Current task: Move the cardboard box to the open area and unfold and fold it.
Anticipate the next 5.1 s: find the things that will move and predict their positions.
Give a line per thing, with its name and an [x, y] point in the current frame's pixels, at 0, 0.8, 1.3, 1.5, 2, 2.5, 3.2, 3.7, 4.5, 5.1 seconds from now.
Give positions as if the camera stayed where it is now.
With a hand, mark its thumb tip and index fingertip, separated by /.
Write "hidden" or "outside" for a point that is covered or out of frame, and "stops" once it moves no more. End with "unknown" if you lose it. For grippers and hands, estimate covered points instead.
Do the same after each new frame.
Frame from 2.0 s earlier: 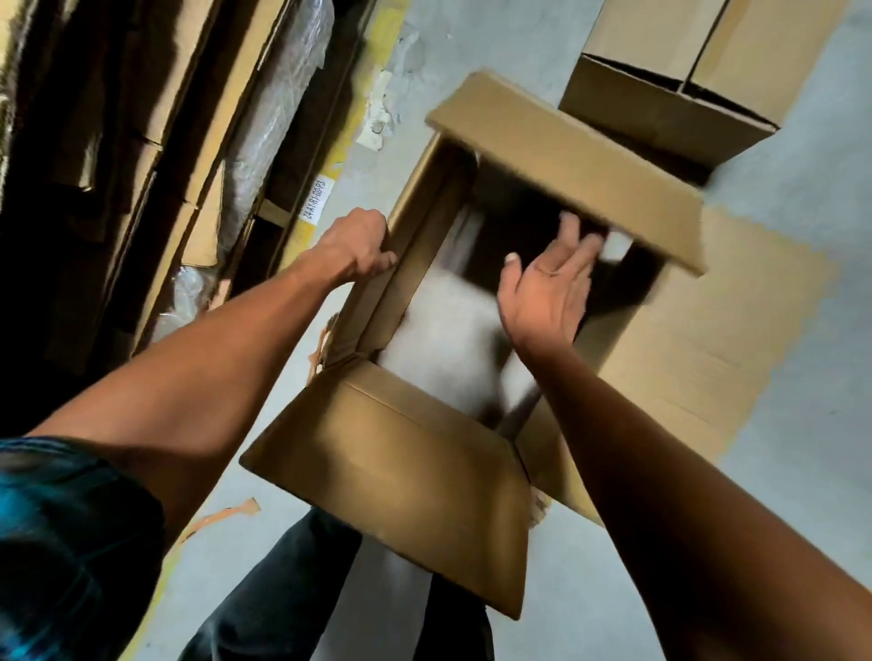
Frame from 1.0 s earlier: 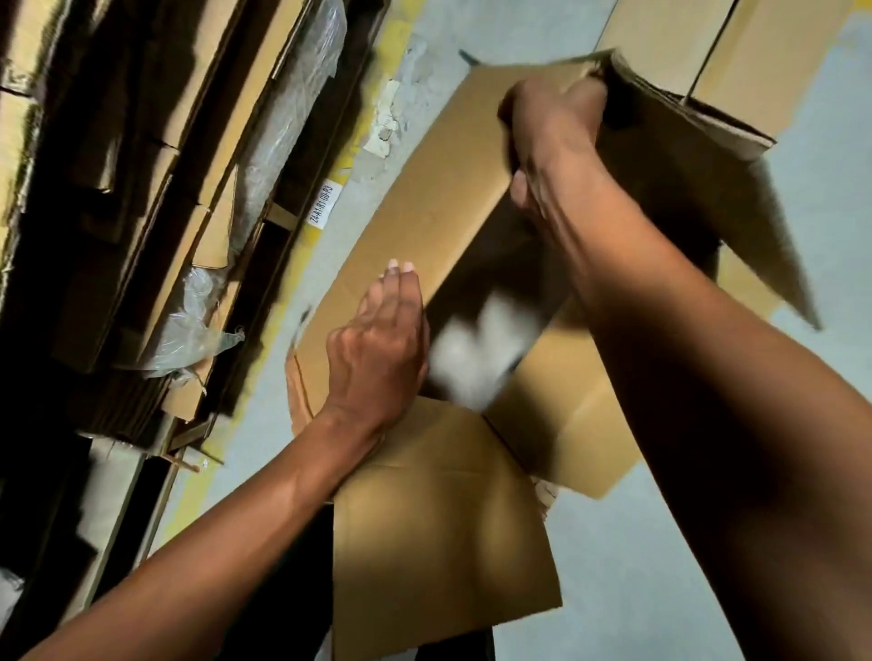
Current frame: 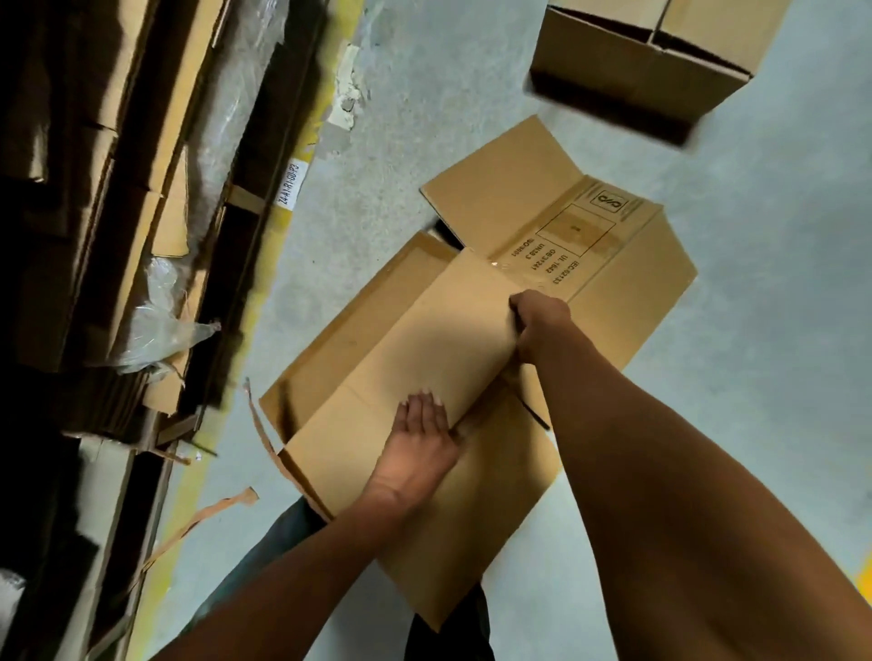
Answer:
cardboard box with hazard label: [484, 334] [505, 329] [503, 323] [499, 321] [501, 300] [502, 257] hidden hidden hidden outside
left hand: [454, 428]/[439, 384] [508, 357]/[487, 383] [509, 409]/[513, 359] [500, 393]/[501, 350] [485, 334]/[464, 313] [457, 184]/[435, 199] unknown
right hand: [507, 303]/[516, 307] [563, 334]/[586, 364] [586, 361]/[609, 397] [581, 366]/[590, 403] [545, 359]/[557, 356] [602, 214]/[629, 203] unknown

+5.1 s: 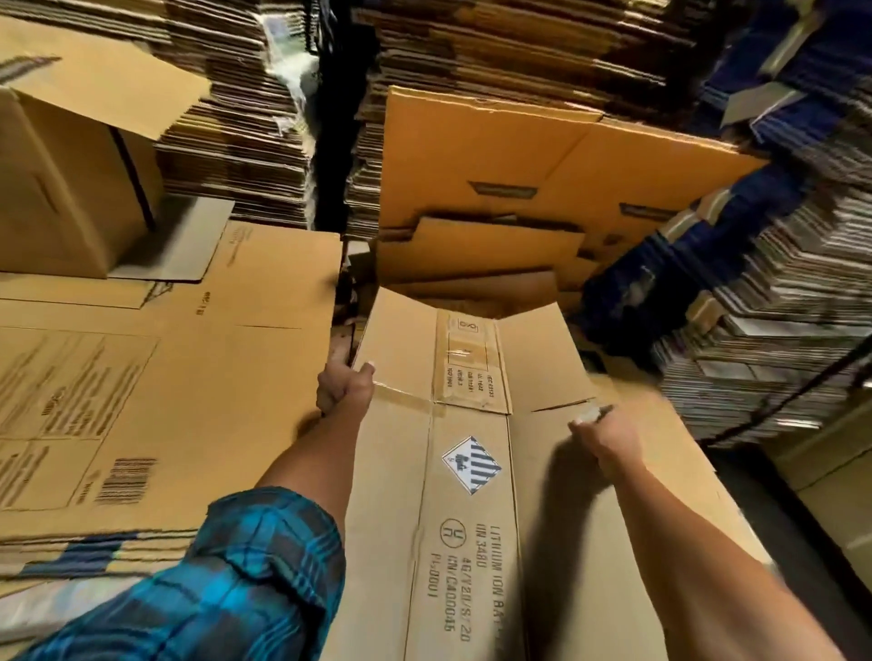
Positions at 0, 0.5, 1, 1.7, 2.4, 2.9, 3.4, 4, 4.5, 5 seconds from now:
cardboard box with hazard label: [470, 470] [441, 465] [440, 463] [478, 438] [478, 438] hidden hidden hidden hidden hidden
left hand: [374, 364]/[354, 373] [417, 402]/[389, 370] [408, 434]/[390, 400] [548, 437]/[544, 423] outside outside outside outside outside outside
right hand: [565, 425]/[590, 430] [504, 410]/[527, 407] [486, 442]/[507, 418] [659, 487]/[668, 497] unknown

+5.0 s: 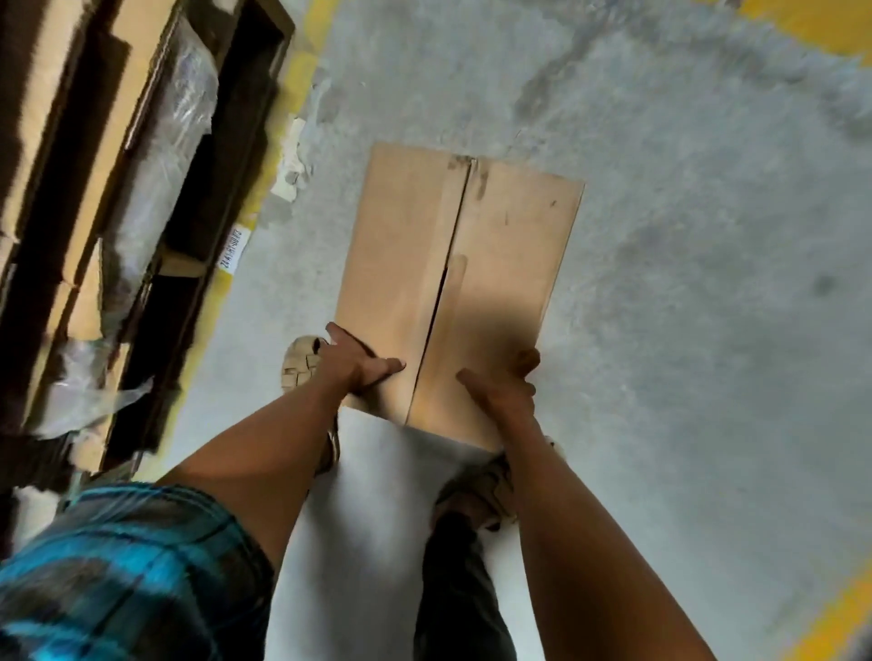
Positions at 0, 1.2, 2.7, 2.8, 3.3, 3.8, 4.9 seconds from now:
plain cardboard box with brown tape: [450, 293] [507, 301] [465, 293] [470, 290] [457, 283] [469, 303] [469, 284]
left hand: [403, 359]/[329, 328] [442, 375]/[446, 321] [342, 273]/[318, 266] [364, 287]/[325, 270] [320, 271]/[323, 290] [357, 332]/[318, 281] [340, 334]/[328, 287]
right hand: [463, 371]/[521, 365] [520, 356]/[541, 342] [437, 377]/[434, 335] [433, 378]/[429, 333] [388, 351]/[420, 365] [378, 439]/[390, 402] [431, 170]/[458, 89]

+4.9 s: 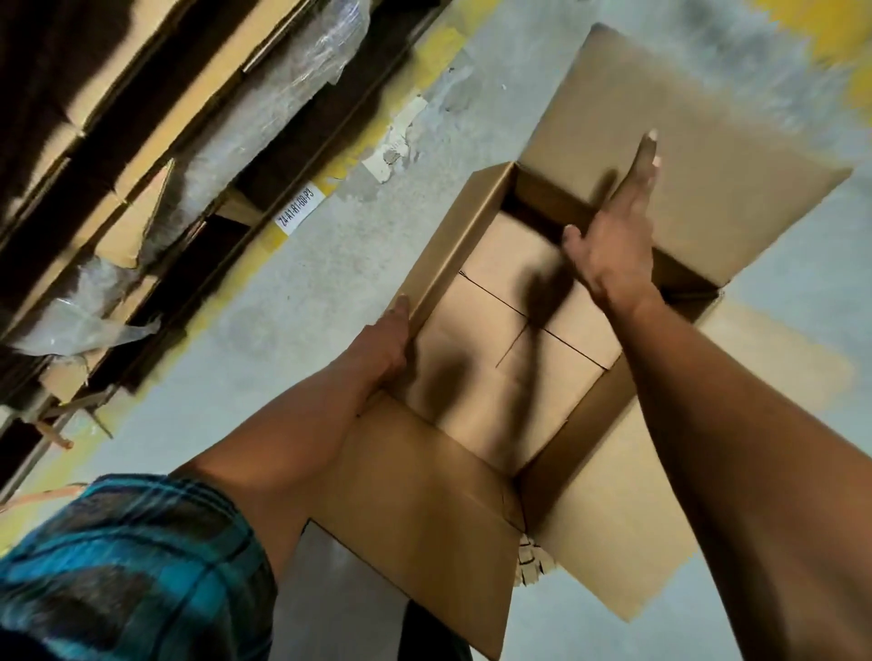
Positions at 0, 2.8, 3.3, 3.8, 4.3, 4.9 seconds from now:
plain cardboard box with brown tape: [538, 341] [494, 384] [517, 416] [507, 405] [505, 406] [501, 414]
left hand: [395, 353]/[396, 296] [616, 484]/[617, 410] [509, 394]/[526, 348] [496, 362]/[519, 328] [522, 369]/[531, 364] [511, 388]/[508, 378]
right hand: [574, 228]/[647, 158] [717, 461]/[640, 435] [635, 416]/[650, 386] [543, 364]/[539, 343] [565, 371]/[573, 350] [561, 379]/[584, 358]

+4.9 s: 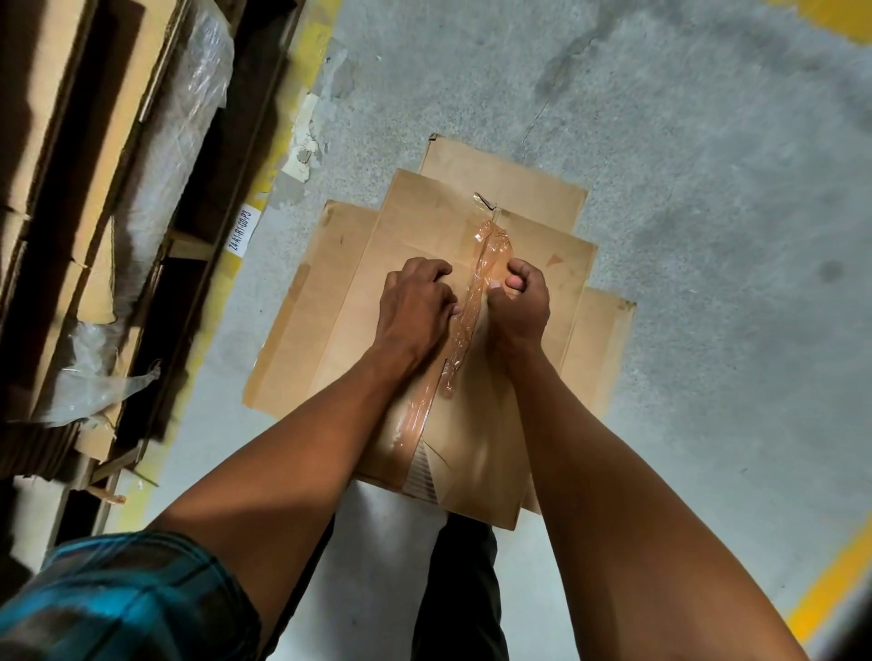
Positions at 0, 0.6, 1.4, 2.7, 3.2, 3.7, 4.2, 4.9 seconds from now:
plain cardboard box with brown tape: [456, 334] [449, 356] [432, 357] [436, 360] stops
left hand: [455, 308]/[451, 301] [448, 325]/[444, 324] [414, 334]/[414, 292] [434, 336]/[432, 295] [437, 338]/[435, 294] [464, 312]/[442, 260] [456, 272]/[453, 267] [450, 263]/[450, 256]
right hand: [496, 287]/[512, 263] [484, 271]/[501, 233] [475, 263]/[464, 260] [457, 281]/[453, 257] [472, 274]/[464, 268] [484, 273]/[476, 228] [473, 291]/[483, 263] [478, 282]/[471, 267]

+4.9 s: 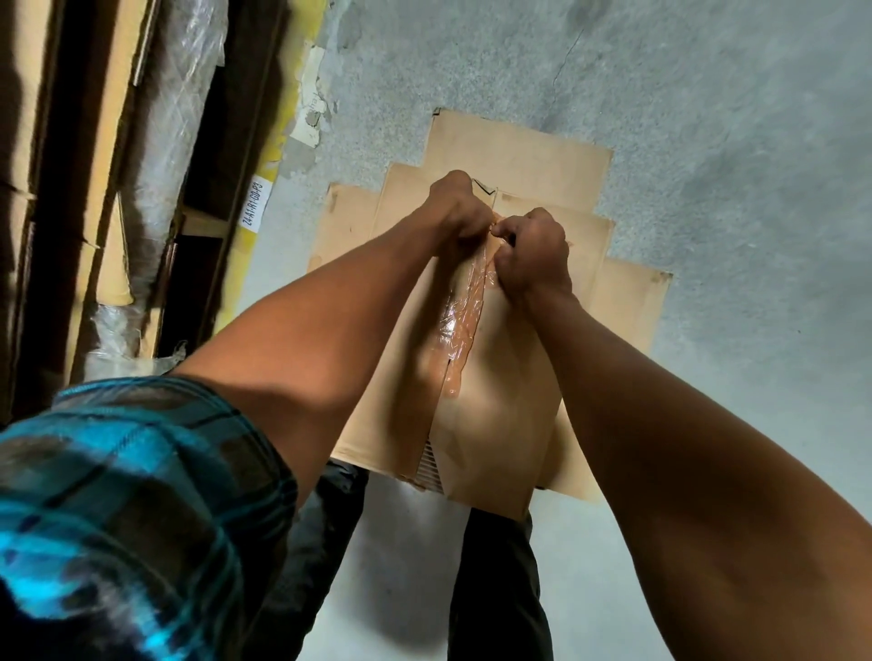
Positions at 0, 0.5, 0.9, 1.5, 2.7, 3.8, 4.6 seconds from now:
left hand: [473, 224]/[473, 216] [462, 217]/[473, 212] [447, 204]/[449, 181] [457, 244]/[463, 214] [435, 294]/[461, 253] [515, 331]/[489, 286] [489, 285]/[434, 230]
right hand: [506, 244]/[497, 228] [477, 246]/[483, 238] [477, 236]/[482, 226] [496, 236]/[484, 238] [510, 232]/[497, 235] [509, 235]/[496, 234] [529, 227]/[500, 180]

